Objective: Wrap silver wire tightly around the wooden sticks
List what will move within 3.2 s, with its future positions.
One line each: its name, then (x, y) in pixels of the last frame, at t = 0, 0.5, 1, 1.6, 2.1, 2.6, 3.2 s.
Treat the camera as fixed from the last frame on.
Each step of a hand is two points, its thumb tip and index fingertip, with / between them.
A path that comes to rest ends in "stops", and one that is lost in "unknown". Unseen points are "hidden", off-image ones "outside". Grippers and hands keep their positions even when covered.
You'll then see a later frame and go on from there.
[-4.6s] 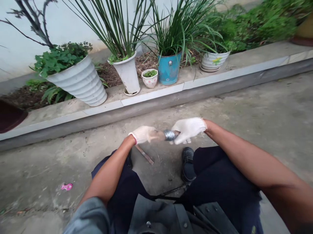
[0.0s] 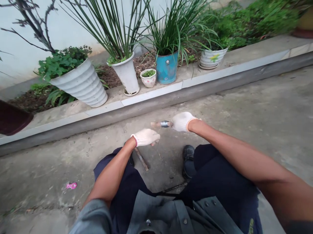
wooden stick wound with a coil of silver wire: (165, 124) (164, 124) (167, 126) (167, 147) (160, 123) (168, 146) (159, 120)
right hand: (173, 128)/(176, 127) (169, 136)/(175, 134) (176, 132)/(177, 130) (178, 150)/(181, 147) (166, 130)/(172, 129) (178, 151)/(182, 147) (164, 129)/(169, 128)

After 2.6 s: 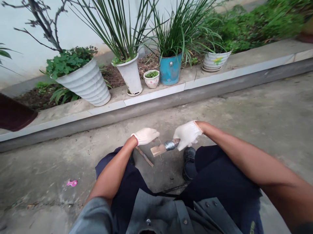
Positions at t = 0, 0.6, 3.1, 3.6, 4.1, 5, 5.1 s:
wooden stick wound with a coil of silver wire: (169, 146) (162, 120) (161, 126) (163, 142) (166, 137) (167, 156) (166, 156)
left hand: (158, 135)/(155, 141) (160, 134)/(157, 140) (166, 140)/(164, 145) (162, 138)/(162, 135) (165, 143)/(162, 147) unknown
right hand: (180, 151)/(183, 147) (166, 129)/(171, 128) (168, 129)/(171, 129) (171, 150)/(175, 147) (175, 140)/(175, 138) (179, 159)/(182, 154) (179, 156)/(180, 152)

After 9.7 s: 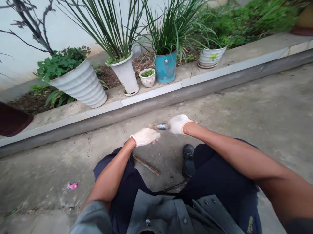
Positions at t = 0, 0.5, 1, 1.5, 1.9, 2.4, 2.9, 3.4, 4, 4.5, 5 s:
wooden stick wound with a coil of silver wire: (162, 127) (162, 121) (164, 133) (161, 113) (166, 143) (160, 117) (166, 146) (159, 120) (167, 144) (160, 119) (167, 144)
right hand: (170, 132)/(174, 130) (166, 133)/(171, 131) (172, 138)/(174, 136) (163, 124)/(169, 125) (176, 146)/(179, 142) (164, 126)/(170, 125) (176, 149)/(179, 145) (164, 127)/(169, 126) (178, 147)/(181, 143) (164, 125)/(171, 125) (178, 147)/(181, 143)

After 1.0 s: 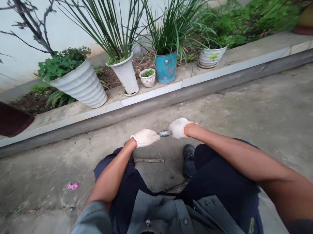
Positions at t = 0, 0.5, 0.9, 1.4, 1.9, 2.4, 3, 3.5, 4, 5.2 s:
wooden stick wound with a coil of silver wire: (164, 133) (161, 113) (167, 143) (160, 118) (166, 146) (159, 121) (167, 144) (160, 119) (167, 144) hidden
right hand: (172, 138)/(174, 136) (163, 125)/(169, 125) (176, 146)/(179, 142) (164, 126)/(170, 125) (177, 149)/(179, 146) (164, 127)/(169, 126) (178, 147)/(181, 143) (164, 126)/(171, 125) (178, 147)/(181, 143) unknown

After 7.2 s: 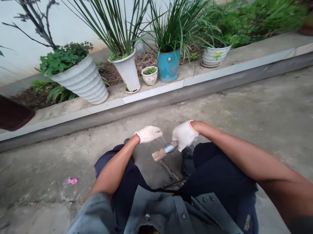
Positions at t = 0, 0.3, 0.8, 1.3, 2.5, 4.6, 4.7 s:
wooden stick wound with a coil of silver wire: (165, 127) (166, 129) (161, 122) (162, 122) (159, 110) (166, 160) (170, 148)
thin brown wooden stick: (171, 172) (171, 172) (171, 172) (171, 172) (156, 141) (159, 132) (159, 132)
left hand: (162, 135)/(159, 139) (164, 136)/(160, 141) (162, 133)/(159, 140) (162, 154)/(160, 152) (146, 138)/(144, 136) unknown

